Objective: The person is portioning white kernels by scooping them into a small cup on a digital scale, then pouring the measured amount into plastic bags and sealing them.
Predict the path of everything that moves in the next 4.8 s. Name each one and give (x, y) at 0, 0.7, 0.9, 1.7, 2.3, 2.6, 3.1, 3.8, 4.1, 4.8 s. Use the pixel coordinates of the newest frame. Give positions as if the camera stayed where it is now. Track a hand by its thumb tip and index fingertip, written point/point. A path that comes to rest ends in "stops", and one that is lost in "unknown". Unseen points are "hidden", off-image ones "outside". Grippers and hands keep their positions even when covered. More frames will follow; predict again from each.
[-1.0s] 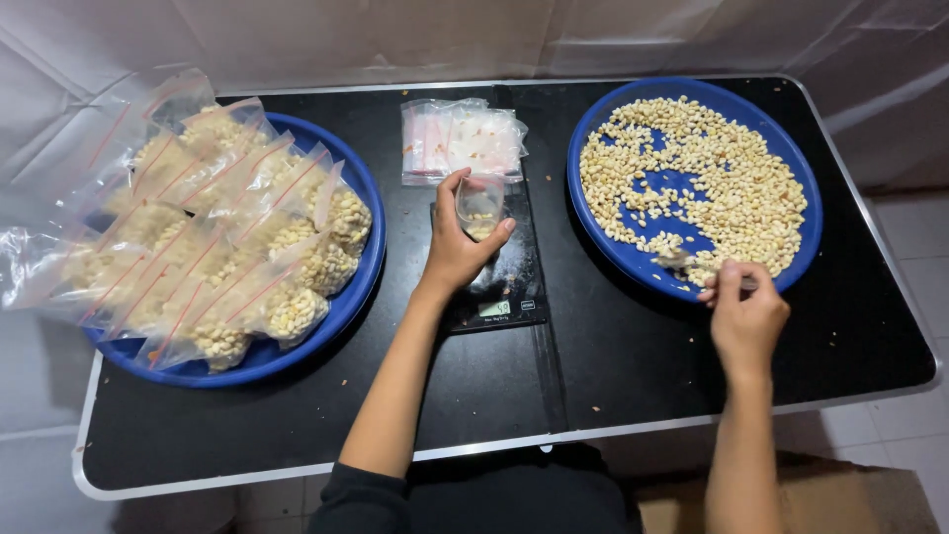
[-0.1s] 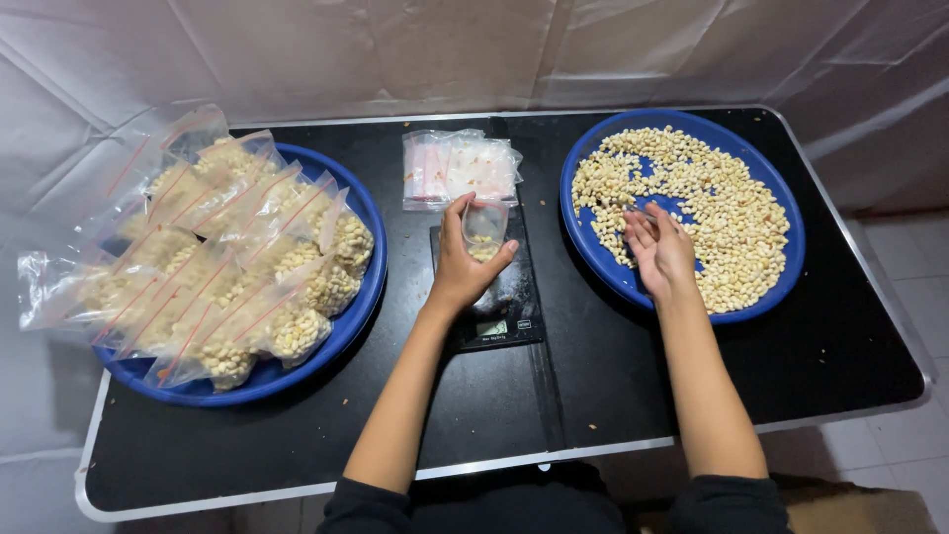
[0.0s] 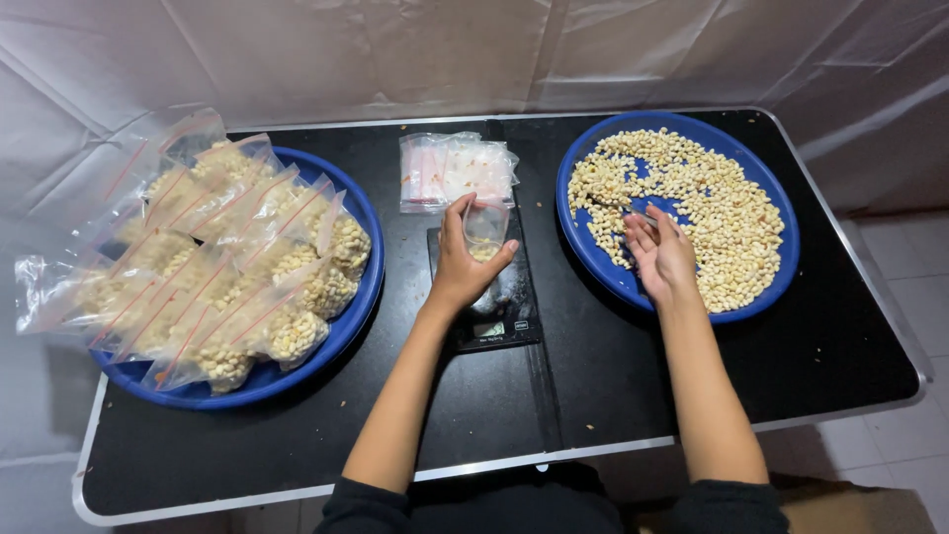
metal spoon: (629, 214) (644, 206) (593, 206) (674, 208) (679, 225) (648, 209) (624, 205) (654, 197) (579, 205) (620, 197)
right hand: (665, 214)/(650, 208) (716, 200)/(673, 201) (661, 193)/(617, 199) (689, 208)/(677, 218) (682, 232)/(680, 230) (664, 216)/(657, 209) (648, 212)/(637, 207) (695, 198)/(675, 197) (611, 198)/(594, 203) (659, 204)/(647, 205)

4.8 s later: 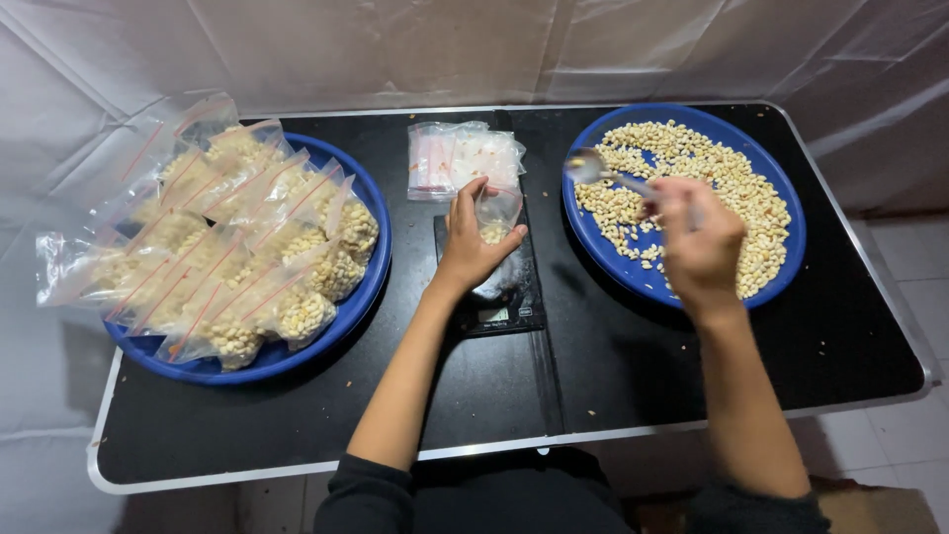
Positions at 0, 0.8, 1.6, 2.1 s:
metal spoon: (626, 181) (661, 265) (614, 218) (631, 200)
right hand: (665, 187)/(653, 189) (660, 272)/(665, 272) (623, 220)/(622, 211) (649, 214)/(639, 204)

